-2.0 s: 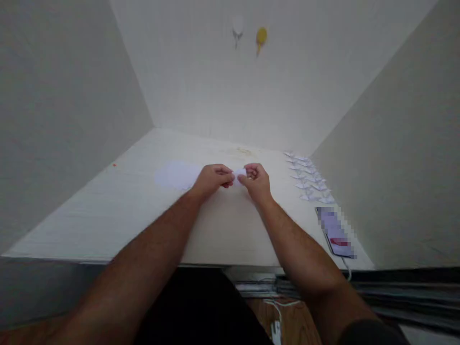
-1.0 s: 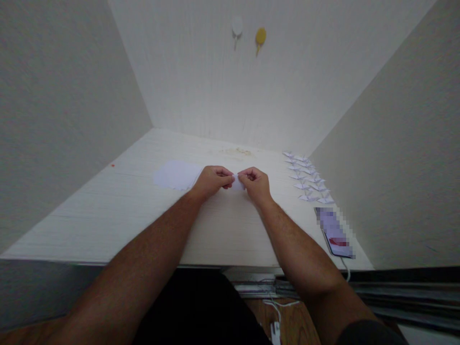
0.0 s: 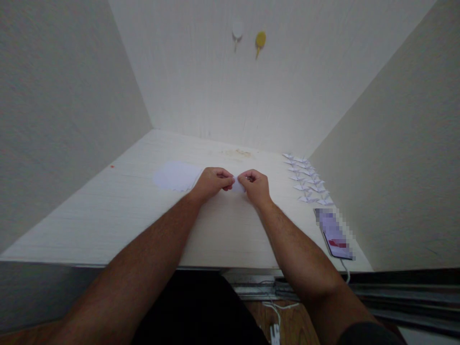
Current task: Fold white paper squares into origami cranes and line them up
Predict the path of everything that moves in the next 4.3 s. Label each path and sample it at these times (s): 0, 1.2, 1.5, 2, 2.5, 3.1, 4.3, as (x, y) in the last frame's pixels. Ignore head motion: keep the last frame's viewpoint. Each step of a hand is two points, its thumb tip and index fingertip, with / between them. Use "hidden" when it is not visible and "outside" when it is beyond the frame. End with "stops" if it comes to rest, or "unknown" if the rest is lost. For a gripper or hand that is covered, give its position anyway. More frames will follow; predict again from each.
left hand: (236, 180)/(233, 181) (233, 175)/(230, 176) (229, 173)/(227, 175) (229, 174)/(226, 175) (236, 179)/(232, 182) (231, 177)/(232, 178) (233, 172)/(227, 179)
right hand: (239, 176)/(240, 179) (242, 171)/(243, 178) (238, 175)/(239, 176) (240, 175)/(241, 182) (234, 182)/(240, 191) (234, 182)/(244, 190) (241, 174)/(245, 184)

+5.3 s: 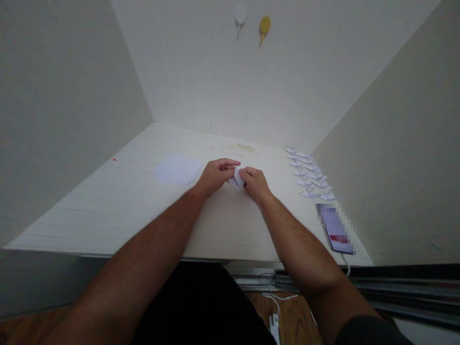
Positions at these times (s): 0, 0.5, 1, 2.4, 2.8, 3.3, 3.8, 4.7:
folded white paper square: (238, 176) (236, 176) (236, 182) (229, 183) stops
left hand: (237, 173)/(240, 165) (233, 171)/(232, 169) (233, 175)/(234, 175) (232, 174)/(230, 175) (235, 174)/(232, 176) (235, 175)/(231, 177) stops
right hand: (237, 169)/(241, 179) (243, 173)/(238, 172) (242, 171)/(244, 178) (239, 180)/(237, 178) (240, 180)/(237, 178) (237, 175)/(240, 176) stops

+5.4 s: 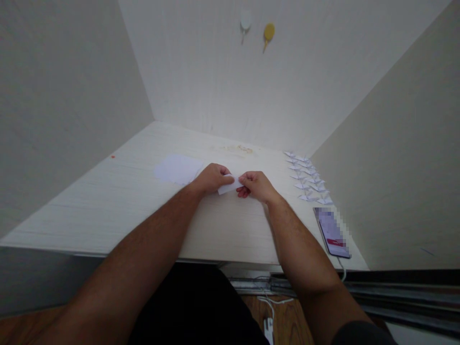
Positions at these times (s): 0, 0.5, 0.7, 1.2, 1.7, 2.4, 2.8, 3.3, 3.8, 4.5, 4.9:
folded white paper square: (230, 185) (230, 185) (230, 186) (231, 184) (231, 187) (229, 176) (236, 168) (241, 179) (240, 178) (233, 183) (232, 184)
left hand: (233, 181)/(230, 182) (234, 181)/(231, 181) (236, 181)/(232, 182) (234, 176)/(234, 177) (235, 177)/(233, 179) (233, 167)/(231, 170) (237, 174)/(232, 174) (238, 179)/(234, 177) (233, 177)/(234, 177) (230, 176)/(228, 178) (230, 175)/(228, 177)

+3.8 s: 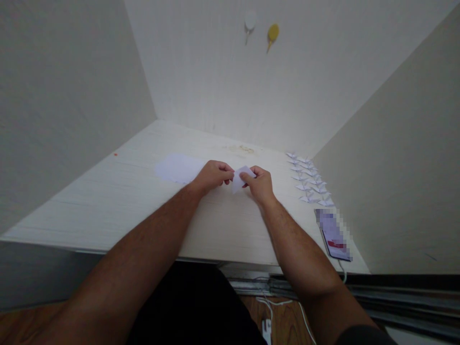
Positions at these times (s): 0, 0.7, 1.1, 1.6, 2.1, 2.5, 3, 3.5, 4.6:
folded white paper square: (241, 178) (234, 183) (233, 183) (233, 183) (232, 185) (232, 186) (233, 188) (221, 172) (234, 173)
left hand: (234, 177)/(234, 177) (231, 176)/(229, 178) (231, 175)/(229, 176) (234, 176)/(232, 178) (235, 178)/(232, 180) (236, 178)/(232, 180) (237, 180)/(233, 182) (222, 167)/(218, 167) (230, 169)/(229, 170)
right hand: (240, 173)/(244, 176) (239, 178)/(236, 177) (240, 181)/(236, 179) (241, 179)/(237, 174) (235, 179)/(239, 183) (235, 180)/(239, 184) (236, 179)/(239, 184) (250, 173)/(252, 178) (247, 166)/(252, 177)

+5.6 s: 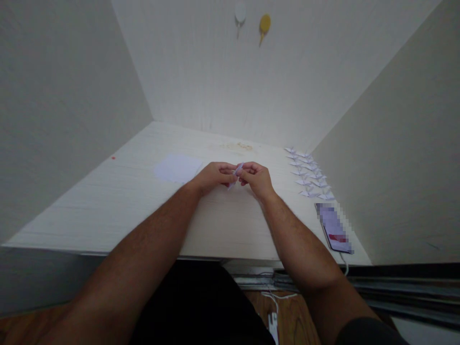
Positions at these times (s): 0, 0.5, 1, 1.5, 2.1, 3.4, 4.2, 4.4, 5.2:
left hand: (239, 181)/(241, 172) (239, 180)/(238, 170) (237, 168)/(232, 174) (234, 170)/(232, 171) (233, 168)/(230, 168) (237, 169)/(234, 167) (236, 170)/(228, 164) stops
right hand: (236, 171)/(238, 169) (240, 176)/(239, 170) (242, 176)/(240, 174) (244, 175)/(247, 174) (232, 179)/(231, 168) (237, 169)/(234, 171) (245, 164)/(245, 166) stops

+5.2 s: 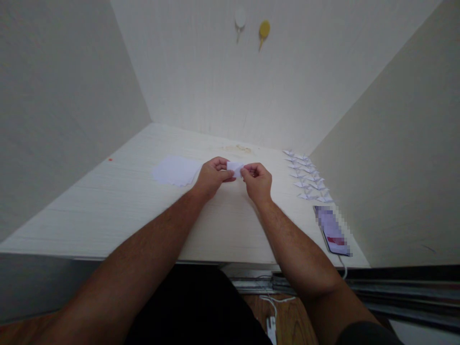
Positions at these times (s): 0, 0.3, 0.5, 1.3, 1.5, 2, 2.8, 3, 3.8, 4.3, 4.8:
left hand: (237, 173)/(229, 166) (238, 174)/(231, 167) (239, 172)/(232, 168) (239, 172)/(234, 172) (240, 173)/(235, 174) (238, 175)/(236, 176) (235, 170)/(231, 172) (234, 167)/(228, 170) (233, 166)/(229, 170) (233, 166)/(231, 170) (234, 169)/(232, 172)
right hand: (242, 168)/(244, 169) (242, 168)/(242, 169) (241, 169)/(242, 171) (238, 171)/(239, 173) (237, 172)/(239, 173) (242, 170)/(242, 172) (237, 174)/(239, 179) (237, 175)/(239, 179) (236, 175)/(240, 180) (235, 176)/(238, 181) (234, 179)/(237, 185)

